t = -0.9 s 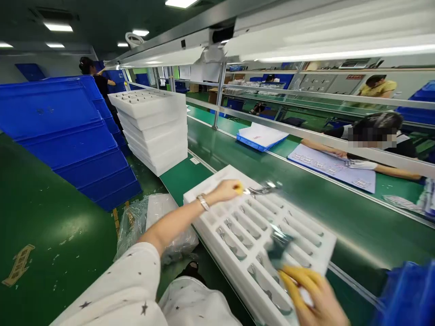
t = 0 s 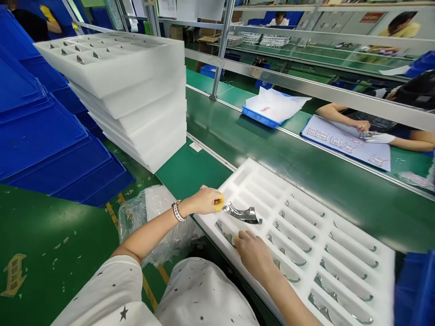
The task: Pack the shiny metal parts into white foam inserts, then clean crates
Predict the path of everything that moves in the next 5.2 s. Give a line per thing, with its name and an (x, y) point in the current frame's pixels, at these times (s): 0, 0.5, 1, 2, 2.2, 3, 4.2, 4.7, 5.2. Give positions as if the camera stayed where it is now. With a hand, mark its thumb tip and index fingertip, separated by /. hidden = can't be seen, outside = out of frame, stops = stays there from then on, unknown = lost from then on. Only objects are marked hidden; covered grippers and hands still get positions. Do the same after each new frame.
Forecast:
curved shiny metal part: (243, 214) (245, 223) (239, 224) (237, 222) (238, 222) (242, 225) stops
curved shiny metal part: hidden hidden hidden hidden hidden hidden outside outside (381, 227)
left hand: (217, 205)/(216, 208) (225, 209)/(222, 210) (222, 212)/(221, 214) (220, 219)/(215, 221) (217, 217)/(217, 219) (220, 198)/(224, 197) outside unknown
right hand: (247, 246)/(240, 252) (264, 238)/(260, 244) (254, 238)/(248, 241) (259, 240)/(249, 241) (259, 235)/(252, 241) (334, 273)/(337, 279) unknown

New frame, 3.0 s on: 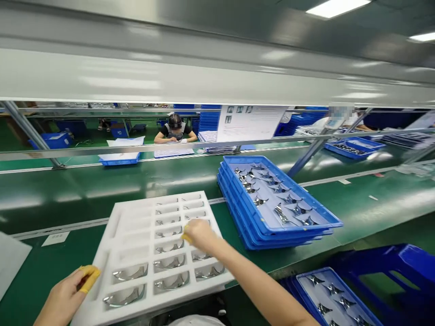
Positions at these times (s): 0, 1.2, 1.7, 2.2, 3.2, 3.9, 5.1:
curved shiny metal part: hidden (290, 217) hidden hidden (130, 258) (135, 256) (135, 256)
curved shiny metal part: hidden (268, 201) (228, 203) (159, 206) (101, 250) (130, 234) hidden
left hand: (92, 281)/(99, 273) (264, 209)/(261, 211) unknown
right hand: (186, 237)/(190, 237) (293, 206)/(293, 212) unknown

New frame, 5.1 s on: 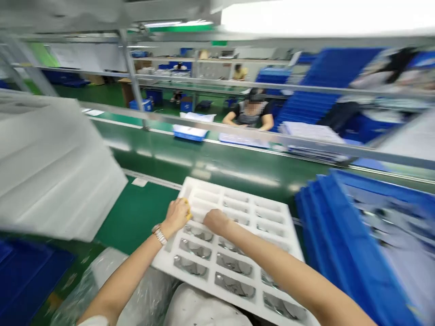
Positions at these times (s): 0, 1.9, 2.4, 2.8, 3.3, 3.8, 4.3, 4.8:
curved shiny metal part: hidden outside outside (275, 204) (151, 203) (169, 201) (177, 204) (180, 204)
left hand: (190, 214)/(187, 214) outside outside (277, 228)/(263, 229) (150, 221)/(152, 224) (167, 213)/(166, 219) (171, 215)/(171, 221) (174, 215)/(174, 219)

